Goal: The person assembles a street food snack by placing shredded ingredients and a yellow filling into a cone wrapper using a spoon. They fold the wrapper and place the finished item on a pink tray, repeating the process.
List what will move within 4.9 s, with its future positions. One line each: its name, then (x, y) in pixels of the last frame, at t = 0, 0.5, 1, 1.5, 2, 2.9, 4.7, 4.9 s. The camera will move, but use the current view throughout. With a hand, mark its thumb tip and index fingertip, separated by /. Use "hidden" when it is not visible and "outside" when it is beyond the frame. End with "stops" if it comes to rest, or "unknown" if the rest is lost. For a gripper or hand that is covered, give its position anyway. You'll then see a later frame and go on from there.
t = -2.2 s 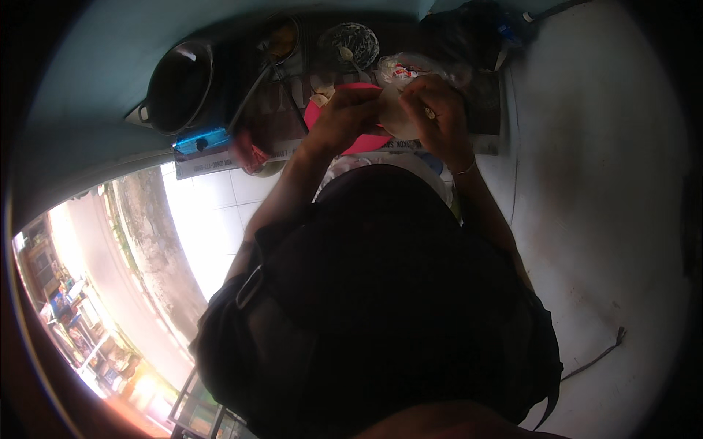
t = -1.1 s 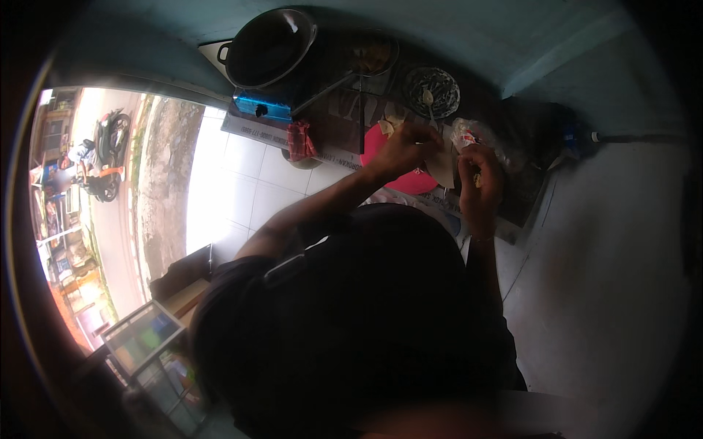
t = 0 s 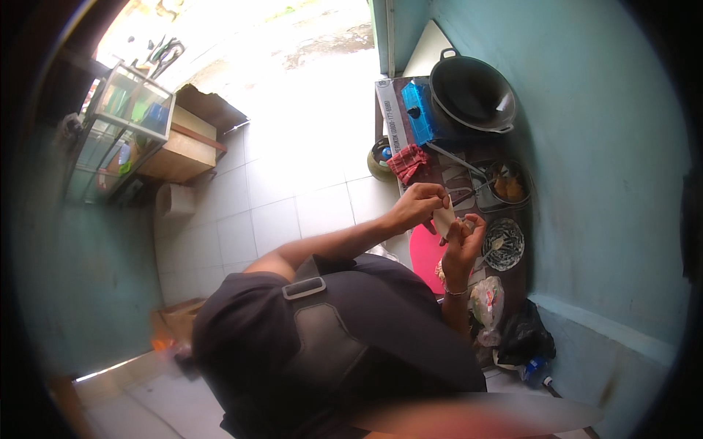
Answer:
pale pastry wrapper: (444, 219) (501, 249) (485, 306) (474, 335) (461, 343) (461, 346) (448, 319) (450, 319)
left hand: (440, 204)/(444, 208) (491, 203)/(480, 219) (487, 298)/(483, 303) (466, 330)/(481, 329) (457, 332)/(461, 329) (460, 340)/(456, 343) (449, 314)/(457, 312) (448, 315)/(455, 315)
right hand: (455, 224)/(464, 215) (498, 265)/(517, 265) (475, 319)/(493, 328) (449, 354)/(475, 354) (470, 352)/(473, 353) (460, 355)/(465, 357) (438, 347)/(444, 346) (437, 353)/(443, 352)

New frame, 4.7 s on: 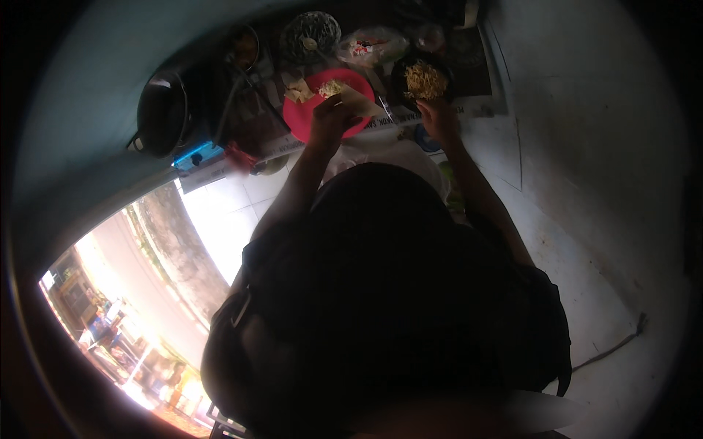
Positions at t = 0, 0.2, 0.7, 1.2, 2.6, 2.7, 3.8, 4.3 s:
pale pastry wrapper: (359, 104) (358, 103) (360, 104) (361, 99) (195, 150) (195, 150) (212, 154) (219, 157)
long metal spoon: (418, 101) (425, 96) (432, 101) (433, 81) (196, 139) (195, 139) (212, 143) (219, 143)
left hand: (348, 106)/(351, 95) (348, 107)/(353, 96) (349, 109)/(353, 99) (352, 108)/(356, 96) (202, 160)/(203, 158) (204, 159)/(204, 157) (209, 145)/(214, 151) (208, 147)/(216, 154)
right hand: (420, 104)/(418, 96) (429, 105)/(428, 97) (441, 106)/(439, 102) (452, 77)/(440, 74) (202, 158)/(207, 144) (202, 158)/(207, 144) (218, 170)/(226, 158) (225, 174)/(235, 163)

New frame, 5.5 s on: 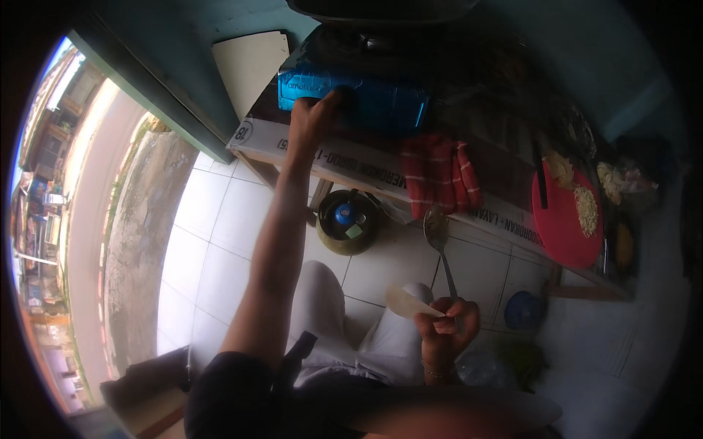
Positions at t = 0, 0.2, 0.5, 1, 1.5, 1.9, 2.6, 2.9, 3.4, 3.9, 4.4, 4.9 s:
pale pastry wrapper: (410, 304) (394, 297) (400, 301) (419, 314) (424, 316) (427, 316) (428, 316) (427, 316) (481, 360) hidden hidden (676, 285)
long metal spoon: (444, 258) (424, 261) (430, 272) (451, 290) (454, 297) (456, 298) (457, 298) (456, 296) (554, 314) hidden hidden hidden
black stove knob: (344, 97) (345, 94) (346, 91) (349, 87) (350, 83) (349, 83) (348, 83) (344, 93) stops
left hand: (337, 94)/(335, 111) (338, 89)/(337, 102) (341, 85)/(341, 99) (351, 88)/(335, 95) (351, 88)/(334, 89) (348, 89)/(334, 86) (349, 88)/(333, 85) (348, 94)/(330, 89) (370, 291)/(375, 282) unknown
right hand: (416, 319)/(448, 310) (401, 312)/(428, 307) (405, 317)/(431, 312) (423, 331)/(448, 330) (428, 333)/(450, 332) (429, 333)/(451, 333) (431, 333)/(454, 332) (430, 334)/(454, 332) (487, 386)/(529, 382) unknown

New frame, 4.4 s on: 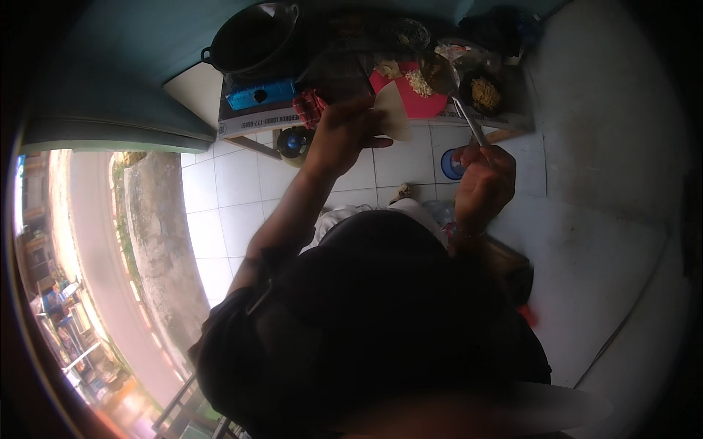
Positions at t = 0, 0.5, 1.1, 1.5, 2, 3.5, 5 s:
pale pastry wrapper: (392, 113) (459, 102) (453, 88) (456, 93) (458, 94) (454, 100) (465, 98)
long metal spoon: (460, 108) (523, 93) (492, 105) (496, 111) (494, 117) (490, 109) (485, 108)
left hand: (380, 118)/(383, 102) (452, 96)/(452, 95) (448, 83)/(449, 83) (451, 88)/(449, 88) (455, 93)/(453, 90) (450, 97)/(447, 94) (460, 95)/(458, 91)
right hand: (495, 173)/(477, 148) (540, 113)/(531, 105) (495, 114)/(494, 105) (504, 121)/(501, 113) (500, 128)/(498, 118) (501, 126)/(493, 110) (497, 122)/(489, 108)

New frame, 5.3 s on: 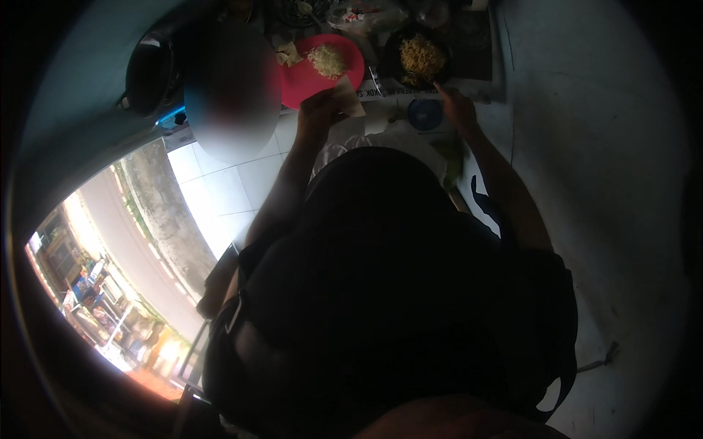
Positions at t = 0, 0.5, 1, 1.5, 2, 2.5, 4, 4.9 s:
pale pastry wrapper: (348, 99) (351, 95) (350, 95) (349, 96) (347, 98) (349, 97) (361, 86) (455, 35)
long metal spoon: (429, 81) (426, 80) (427, 80) (430, 79) (411, 85) (419, 88) (444, 77) (471, 72)
left hand: (338, 99)/(342, 90) (339, 97)/(344, 89) (338, 98)/(343, 88) (339, 100)/(343, 89) (335, 99)/(339, 90) (337, 99)/(342, 89) (354, 88)/(357, 78) (446, 43)/(454, 31)
right hand: (447, 99)/(435, 81) (445, 95)/(433, 81) (446, 96)/(434, 80) (444, 89)/(443, 86) (422, 88)/(423, 91) (435, 94)/(435, 96) (466, 88)/(462, 88) (477, 107)/(477, 96)

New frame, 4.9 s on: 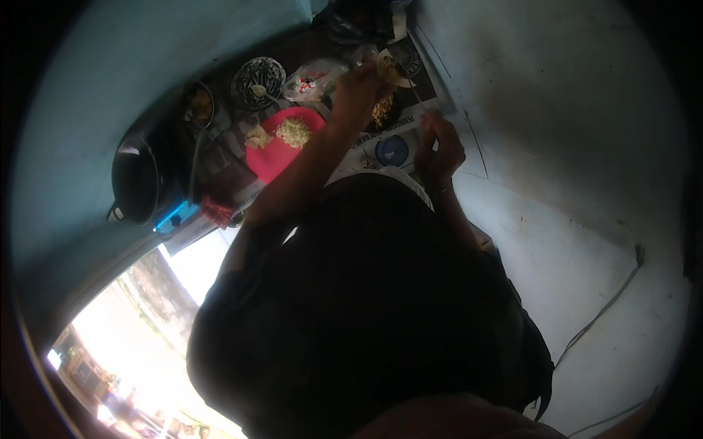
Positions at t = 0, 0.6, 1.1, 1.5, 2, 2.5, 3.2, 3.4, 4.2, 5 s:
pale pastry wrapper: (392, 70) (396, 64) (395, 67) (391, 69) (391, 76) (408, 89) (437, 116) (438, 118) (419, 105) (400, 88)
long metal spoon: (415, 95) (422, 90) (430, 86) (434, 87) (436, 76) (439, 75) (456, 99) (457, 100) (462, 73) (448, 91)
portion of shredded yellow filling: (391, 70) (394, 60) (390, 63) (388, 65) (389, 71) (407, 84) (432, 105) (432, 105) (416, 101) (395, 79)
left hand: (388, 80)/(390, 67) (386, 72)/(389, 61) (386, 75)/(388, 61) (384, 80)/(386, 61) (380, 87)/(382, 67) (383, 84)/(395, 65) (409, 101)/(431, 84) (411, 103)/(431, 83) (399, 102)/(408, 82) (389, 82)/(391, 65)
right hand: (431, 122)/(428, 113) (439, 120)/(437, 111) (455, 121)/(450, 108) (472, 119)/(464, 105) (476, 114)/(468, 100) (477, 99)/(469, 96) (475, 85)/(464, 79) (476, 87)/(465, 80) (507, 104)/(493, 94) (507, 128)/(494, 119)

